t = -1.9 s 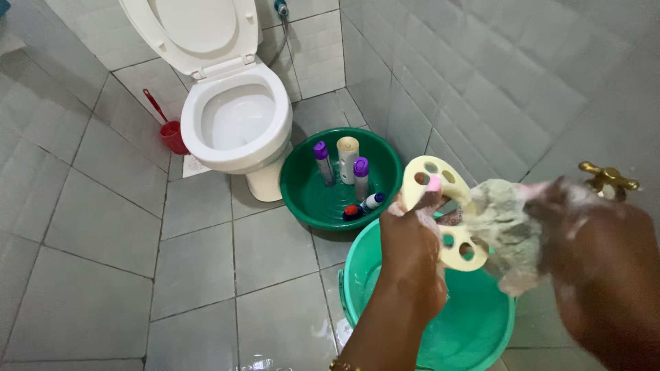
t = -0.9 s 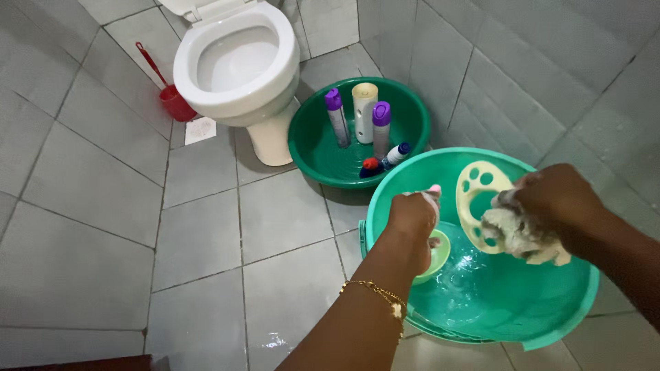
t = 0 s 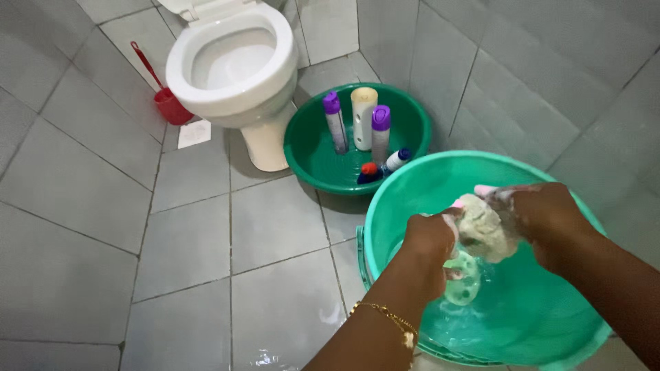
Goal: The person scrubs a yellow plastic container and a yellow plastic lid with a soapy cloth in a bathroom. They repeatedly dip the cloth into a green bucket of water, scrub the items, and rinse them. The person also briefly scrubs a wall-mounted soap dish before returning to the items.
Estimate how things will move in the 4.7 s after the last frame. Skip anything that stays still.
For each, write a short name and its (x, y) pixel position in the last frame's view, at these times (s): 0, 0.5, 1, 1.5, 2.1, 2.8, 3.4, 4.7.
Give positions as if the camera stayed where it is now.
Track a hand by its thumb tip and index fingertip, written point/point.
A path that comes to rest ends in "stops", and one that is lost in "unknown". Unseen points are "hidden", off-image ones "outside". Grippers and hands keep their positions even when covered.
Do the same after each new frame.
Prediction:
soapy pale green cloth: (483, 228) (559, 44) hidden hidden hidden hidden hidden hidden
left hand: (457, 263)/(462, 235) (522, 5)/(534, 31) unknown
right hand: (494, 196)/(484, 196) (627, 2)/(572, 23) unknown

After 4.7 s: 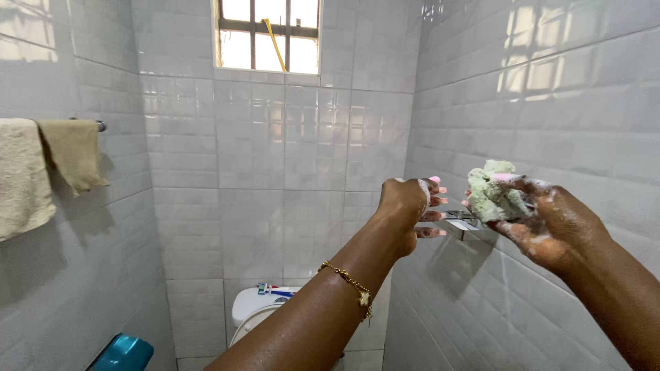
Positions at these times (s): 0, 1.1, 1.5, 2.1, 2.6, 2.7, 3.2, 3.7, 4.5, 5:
soapy pale green cloth: (495, 193) (499, 210) (476, 219) (460, 216) stops
left hand: (419, 186)/(440, 192) (449, 200)/(460, 205) (444, 208)/(456, 212) (440, 202)/(456, 204) (459, 185)/(477, 186) (467, 185)/(486, 186) (537, 205)/(557, 202) (592, 228)/(611, 231) outside outside
right hand: (518, 186)/(499, 186) (504, 215)/(503, 202) (487, 224)/(482, 216) (501, 174)/(487, 181) (546, 171)/(499, 175) (559, 170)/(505, 175) outside/(596, 188) outside/(650, 216) outside outside

